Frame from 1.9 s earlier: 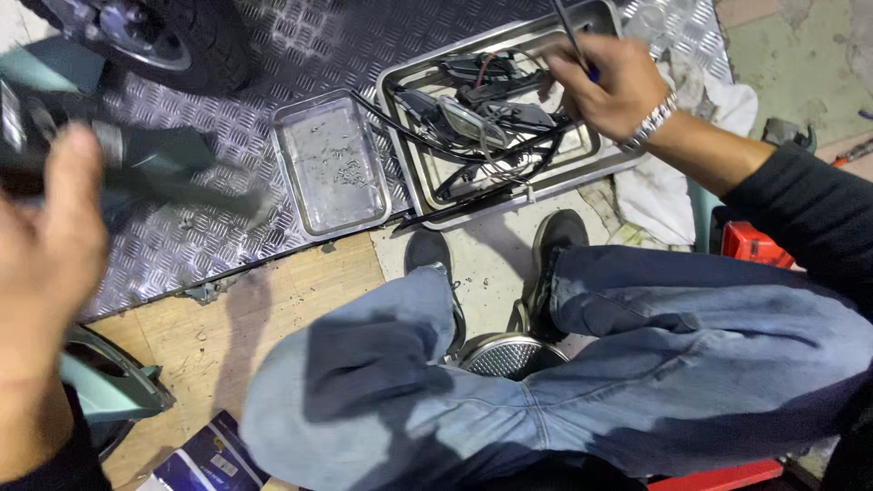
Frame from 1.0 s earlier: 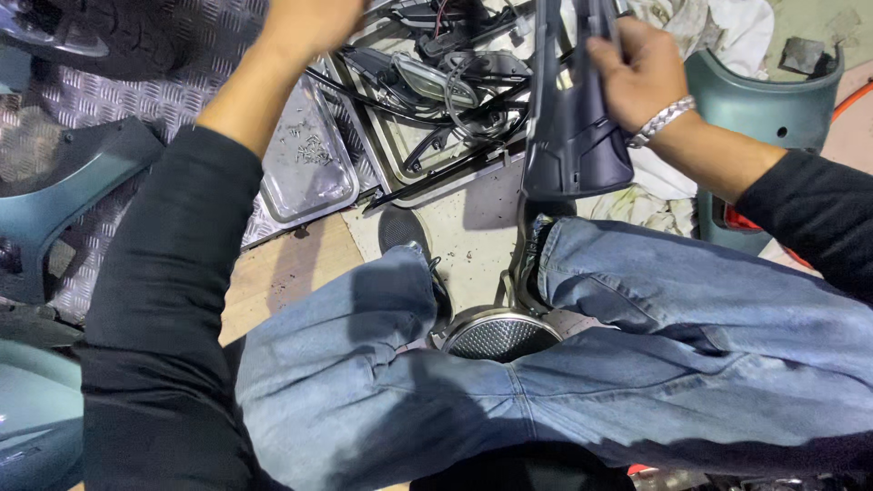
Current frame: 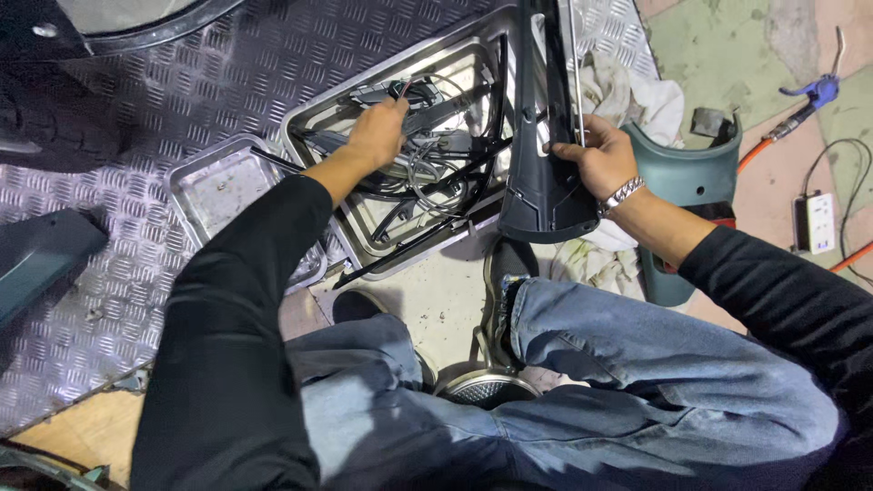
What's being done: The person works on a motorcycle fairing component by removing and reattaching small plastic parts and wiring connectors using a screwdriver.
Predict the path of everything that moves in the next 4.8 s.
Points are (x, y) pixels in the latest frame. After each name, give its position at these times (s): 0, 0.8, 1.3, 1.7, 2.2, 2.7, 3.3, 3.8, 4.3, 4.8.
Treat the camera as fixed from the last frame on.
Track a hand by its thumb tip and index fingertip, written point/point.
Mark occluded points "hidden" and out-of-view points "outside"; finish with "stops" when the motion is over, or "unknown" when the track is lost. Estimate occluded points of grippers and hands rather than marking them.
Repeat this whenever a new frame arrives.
long teal and black fairing panel: (548, 95) (534, 117) (500, 4) (476, 60) (424, 68) (391, 101) (345, 91) (389, 128) (409, 123) (437, 186)
blue-handled screwdriver: (578, 89) (593, 105) (548, 58) (529, 54) (485, 92) (478, 138) (446, 164) (478, 129) (474, 135) (488, 181)
narrow light strip with green wires: (402, 93) (322, 126) (529, 120) (522, 145) (498, 168) (353, 103) (335, 104) (377, 82) (396, 96) (436, 157)
left hand: (400, 136)/(402, 109) (227, 272)/(221, 249) (428, 262)/(412, 184) (432, 261)/(418, 207) (456, 271)/(442, 213) (415, 215)/(359, 156) (426, 206)/(366, 176) (358, 186)/(309, 144) (444, 236)/(403, 195) (458, 265)/(413, 214)
right hand: (543, 146)/(551, 124) (534, 202)/(541, 162) (497, 136)/(517, 91) (494, 171)/(514, 108) (468, 191)/(478, 139) (456, 209)/(469, 157) (440, 236)/(446, 181) (464, 220)/(467, 172) (444, 238)/(461, 188) (447, 234)/(459, 188)

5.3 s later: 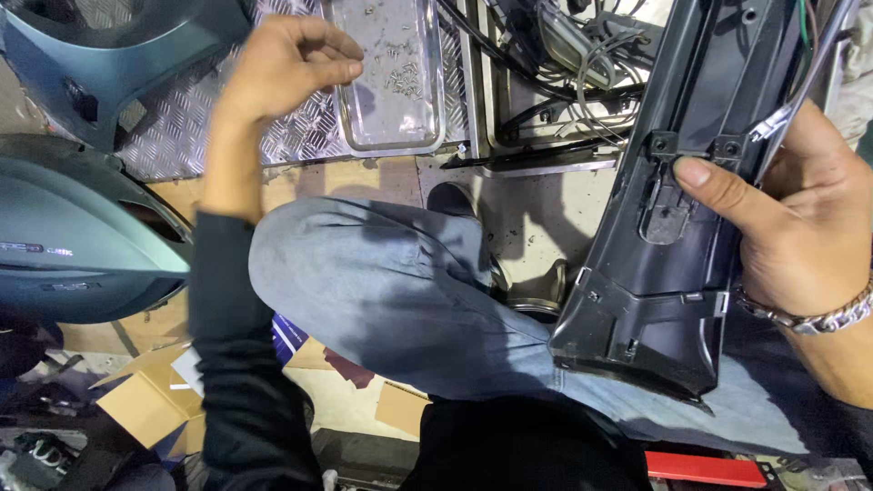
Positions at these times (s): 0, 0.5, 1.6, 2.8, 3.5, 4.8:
long teal and black fairing panel: (696, 136) (655, 112) (672, 119) (646, 121) (649, 125) (671, 96)
blue-handled screwdriver: (798, 95) (733, 81) (753, 124) (701, 113) (713, 131) (759, 97)
narrow light strip with green wires: (716, 82) (664, 53) (671, 57) (632, 82) (639, 76) (677, 53)
small silver screw: hidden hidden (640, 212) hidden hidden (620, 164)
left hand: (365, 67)/(361, 56) (383, 85)/(389, 79) (629, 238)/(627, 213) (635, 221)/(652, 202) (640, 216)/(663, 206) (363, 57)/(377, 53)
right hand: (683, 167)/(719, 94) (635, 152)/(664, 94) (655, 204)/(685, 101) (639, 220)/(672, 120) (636, 221)/(660, 135) (648, 194)/(667, 129)

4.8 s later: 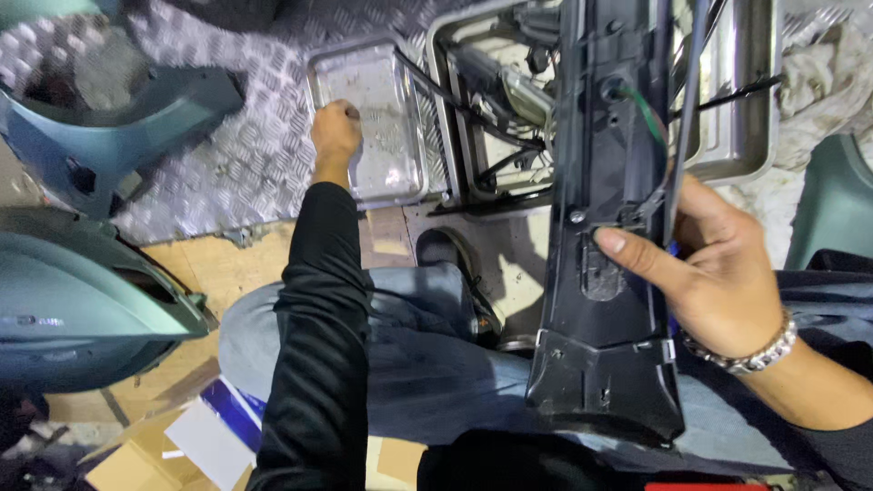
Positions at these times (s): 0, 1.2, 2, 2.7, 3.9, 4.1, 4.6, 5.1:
long teal and black fairing panel: (611, 157) (616, 162) (613, 174) (595, 171) (597, 164) (595, 165) (599, 161) (602, 162)
blue-handled screwdriver: (682, 157) (674, 170) (661, 183) (644, 183) (640, 181) (640, 182) (646, 179) (648, 183)
narrow light strip with green wires: (611, 123) (616, 125) (603, 132) (584, 131) (582, 134) (582, 131) (586, 127) (589, 133)
small silver screw: (577, 215) (579, 212) hidden hidden hidden hidden (566, 231) hidden
small silver screw: hidden hidden (659, 249) (639, 246) (625, 240) stops
left hand: (346, 119)/(359, 114) (426, 72)/(422, 72) (671, 267)/(643, 255) (643, 253)/(655, 234) (612, 242)/(646, 212) (630, 245)/(641, 210) (634, 244)/(650, 205) (633, 246)/(633, 230)
right hand: (603, 241)/(613, 183) (608, 247)/(630, 153) (609, 251)/(643, 156) (595, 254)/(622, 158) (592, 256)/(616, 161) stops

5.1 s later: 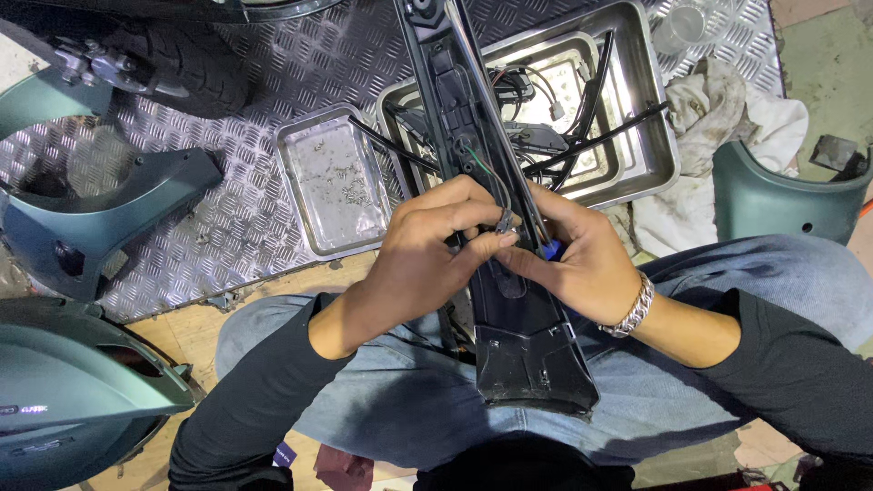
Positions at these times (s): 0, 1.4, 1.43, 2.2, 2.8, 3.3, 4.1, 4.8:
long teal and black fairing panel: (484, 177) (508, 168) (506, 166) (495, 183) (475, 246) stops
blue-handled screwdriver: (521, 188) (549, 168) (548, 165) (533, 180) (513, 232) (503, 238) stops
narrow light strip with green wires: (469, 157) (500, 137) (499, 135) (482, 154) (458, 234) (449, 234) stops
small silver screw: hidden (488, 207) (488, 205) (476, 223) (480, 290) (474, 285) stops
small silver screw: (507, 229) (528, 201) (528, 198) (515, 214) (516, 282) (510, 275) stops
left hand: (512, 235)/(508, 221) (316, 185)/(326, 179) (314, 186)/(326, 180) (309, 144)/(306, 140) (355, 166)/(364, 160) (348, 167)/(353, 153) (363, 148)/(358, 141) (357, 138)/(345, 128)
right hand: (494, 248)/(494, 175) (510, 225)/(514, 161) (510, 223)/(514, 161) (499, 238)/(503, 163) (517, 295)/(503, 238) (509, 290)/(492, 232) stops

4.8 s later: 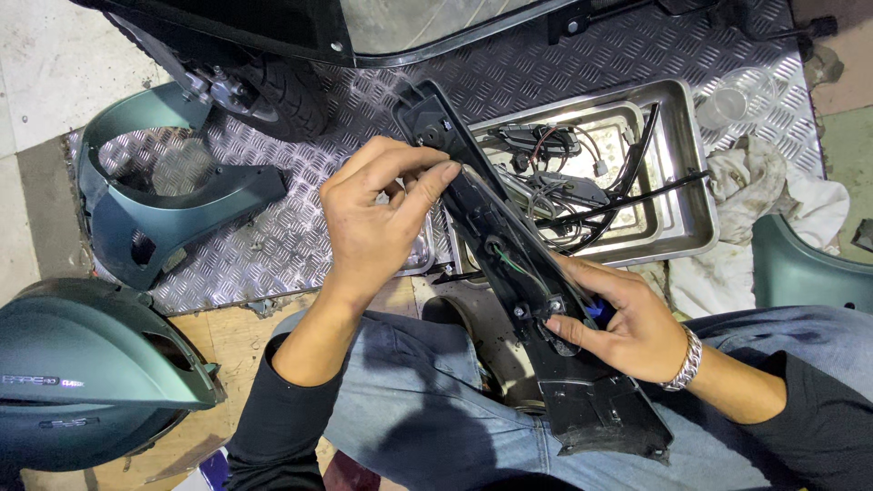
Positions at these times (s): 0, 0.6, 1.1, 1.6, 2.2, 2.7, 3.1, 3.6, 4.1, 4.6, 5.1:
long teal and black fairing panel: (521, 273) (518, 272) (528, 251) (562, 196) (464, 153) (503, 170) (493, 164) (478, 160) (491, 168) (487, 166) (490, 146)
blue-handled screwdriver: (554, 266) (552, 262) (569, 258) (616, 201) (636, 227) (646, 247) (655, 241) (645, 241) (598, 251) (576, 241) (576, 240)
narrow light strip with green wires: (503, 256) (502, 255) (514, 234) (564, 167) (486, 138) (522, 173) (511, 164) (501, 153) hidden hidden hidden
small silver screw: (518, 311) (517, 311) (521, 295) (532, 238) hidden hidden hidden hidden hidden hidden hidden
small silver screw: (554, 306) (553, 304) (570, 265) (586, 225) hidden hidden hidden hidden hidden hidden hidden
left hand: (454, 162)/(446, 153) (458, 165)/(446, 150) (448, 155)/(429, 122) (573, 240)/(566, 206) (453, 209)/(451, 150) (435, 228)/(459, 177) (440, 224)/(460, 172) (437, 214)/(456, 158) (409, 208)/(454, 163) (408, 205)/(451, 158) (411, 195)/(444, 141)
right hand: (552, 321)/(541, 259) (552, 320)/(540, 259) (548, 305)/(544, 244) (591, 275)/(605, 195) (708, 269)/(686, 206) (722, 283)/(716, 236) (735, 279)/(731, 228) (718, 264)/(712, 231) (661, 310)/(684, 271) (639, 285)/(653, 270) (634, 288)/(650, 271)

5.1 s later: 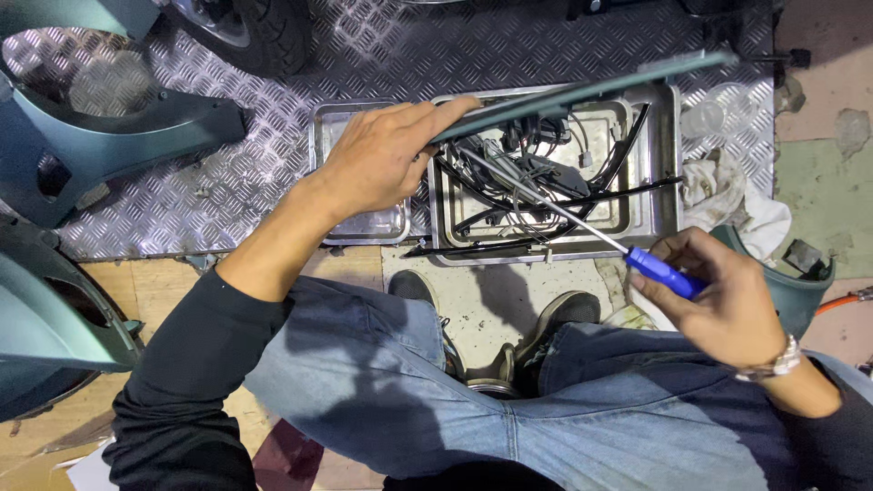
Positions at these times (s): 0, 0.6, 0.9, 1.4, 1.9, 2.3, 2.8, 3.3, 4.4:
long teal and black fairing panel: (518, 112) (512, 114) (513, 116) (520, 93) (515, 100) (524, 89) (527, 93) (529, 90) (560, 75)
left hand: (420, 153)/(472, 96) (406, 152)/(469, 98) (408, 148)/(470, 94) (413, 142)/(466, 79) (413, 144)/(468, 85) (418, 143)/(469, 81) (414, 141)/(470, 75) (413, 142)/(470, 75) (416, 141)/(480, 72)
right hand: (636, 279)/(653, 264) (637, 271)/(653, 236) (631, 281)/(635, 273) (627, 279)/(634, 270) (628, 269)/(633, 264) (639, 257)/(629, 257) (641, 268)/(628, 261) (634, 267)/(620, 266) (643, 276)/(657, 247)

